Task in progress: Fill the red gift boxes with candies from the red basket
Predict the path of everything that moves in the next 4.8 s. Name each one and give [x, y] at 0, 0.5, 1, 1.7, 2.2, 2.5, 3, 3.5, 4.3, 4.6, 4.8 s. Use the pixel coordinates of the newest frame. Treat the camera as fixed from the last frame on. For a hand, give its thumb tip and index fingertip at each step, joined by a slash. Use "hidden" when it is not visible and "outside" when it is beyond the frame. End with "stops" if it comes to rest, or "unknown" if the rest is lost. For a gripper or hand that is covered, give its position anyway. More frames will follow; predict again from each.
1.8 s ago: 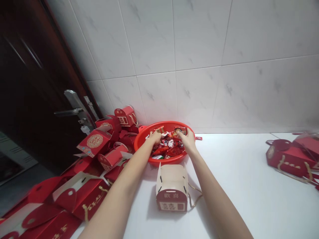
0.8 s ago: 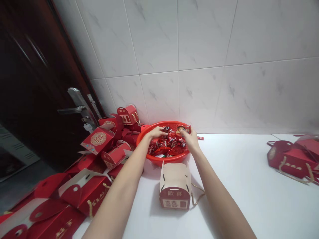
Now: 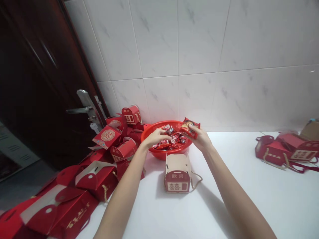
small red gift box with arched ends and cream label: [177, 175] [177, 175] [177, 175] [178, 176] [179, 177] [179, 176] [179, 177] [180, 177] [184, 178] [185, 180] [185, 181]
handful of red and gold candy packets: [189, 128] [188, 134] [179, 141] [182, 162] [178, 167] [176, 166] [176, 166] [178, 169] [181, 173] [181, 177] [181, 179]
small dark red wrapped candies: [169, 131] [167, 134] [166, 144] [158, 155] [160, 157] [165, 153] [171, 153] [177, 161] hidden hidden hidden
left hand: [172, 139]/[172, 140] [175, 139]/[177, 136] [170, 142]/[170, 142] [160, 159]/[159, 164] [161, 161]/[161, 166] [171, 155]/[172, 158] [173, 156]/[174, 153] [173, 163]/[171, 156] [172, 183]/[178, 170] [170, 185]/[176, 173] [171, 186]/[179, 174]
right hand: [187, 125]/[187, 124] [187, 130]/[183, 128] [177, 141]/[176, 137] [185, 163]/[184, 160] [181, 165]/[175, 158] [173, 158]/[178, 158] [178, 161]/[177, 163] [182, 161]/[181, 160] [189, 168]/[185, 170] [190, 171]/[187, 172] [192, 173]/[187, 174]

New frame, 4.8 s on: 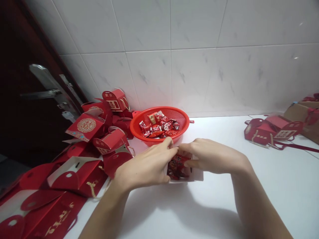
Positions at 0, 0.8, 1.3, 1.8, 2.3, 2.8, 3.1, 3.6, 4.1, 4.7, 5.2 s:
small red gift box with arched ends and cream label: [181, 168] [184, 169] [184, 170] [183, 168] [184, 165] [185, 168] [187, 168] [195, 165] [197, 163] [214, 166] [268, 159]
handful of red and gold candy packets: [178, 167] [182, 160] hidden hidden hidden hidden hidden hidden hidden hidden hidden
left hand: [168, 176]/[175, 162] [179, 166]/[178, 156] [188, 161]/[187, 155] [190, 164]/[184, 155] [189, 163]/[186, 161] [192, 158]/[184, 164] [187, 156]/[187, 161] [184, 149]/[186, 138] [191, 147]/[190, 151] [207, 158]/[212, 149] [178, 135]/[180, 127]
right hand: [189, 161]/[185, 161] [200, 154]/[198, 153] [192, 159]/[191, 159] [188, 160]/[185, 160] [188, 159]/[187, 161] [191, 162]/[191, 160] [193, 159]/[195, 159] [202, 155]/[203, 155] [200, 152]/[201, 147] [209, 150]/[204, 145] [260, 144]/[258, 144]

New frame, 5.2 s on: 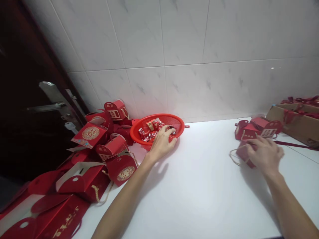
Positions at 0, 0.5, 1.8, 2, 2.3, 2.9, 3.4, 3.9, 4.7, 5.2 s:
small red gift box with arched ends and cream label: [250, 153] hidden [281, 149] stops
red gift box with round gold emblem and rope handle: [122, 168] [122, 168] [137, 165] [169, 164] [183, 160] [185, 158] [189, 159] [181, 161] stops
red plastic basket of candies: [157, 131] [158, 131] [167, 129] stops
left hand: [174, 138]/[175, 131] [171, 143]/[173, 146] [127, 148]/[133, 147] [156, 152]/[159, 155] [168, 152]/[173, 151] [180, 155]/[182, 155] [189, 166]/[184, 167] [176, 136]/[176, 137] [183, 115]/[180, 118] unknown

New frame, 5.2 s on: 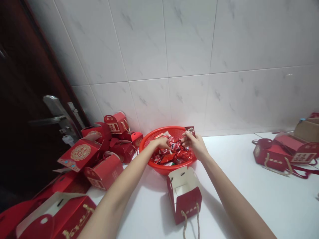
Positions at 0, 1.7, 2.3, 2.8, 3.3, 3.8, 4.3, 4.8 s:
right hand: [184, 130]/[183, 136] [186, 131]/[189, 134] [186, 132]/[188, 133] [185, 132]/[187, 135] [185, 132]/[189, 134] [188, 130]/[191, 132] stops

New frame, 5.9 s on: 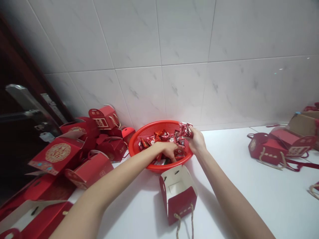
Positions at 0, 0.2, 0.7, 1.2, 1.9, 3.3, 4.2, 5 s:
red gift box with round gold emblem and rope handle: [178, 194] [178, 194] [178, 194] [178, 194] [178, 194] [178, 197] [178, 201] [181, 207]
handful of red and white wrapped candies: [185, 131] [185, 131] [185, 130] [185, 130] [185, 131] [171, 160] [174, 198] [174, 198]
left hand: [173, 160]/[181, 154] [165, 145]/[171, 143] [166, 138]/[171, 138] [163, 142]/[162, 141] [164, 147]/[165, 145] [168, 188]/[170, 182] [159, 214]/[167, 176] [160, 219]/[174, 190]
right hand: [187, 124]/[189, 128] [187, 124]/[190, 129] [187, 124]/[190, 129] [188, 124]/[190, 129] [187, 124]/[190, 129] [167, 160]/[176, 165] [166, 187]/[163, 182] [195, 230]/[185, 190]

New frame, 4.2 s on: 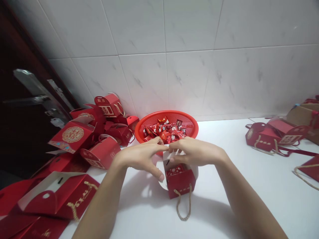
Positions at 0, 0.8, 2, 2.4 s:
left hand: [166, 182]/[171, 156] [166, 185]/[177, 166] [169, 156]/[179, 154] [171, 165]/[179, 163]
right hand: [171, 162]/[168, 159] [194, 193]/[186, 166] [199, 171]/[194, 164] [195, 178]/[192, 163]

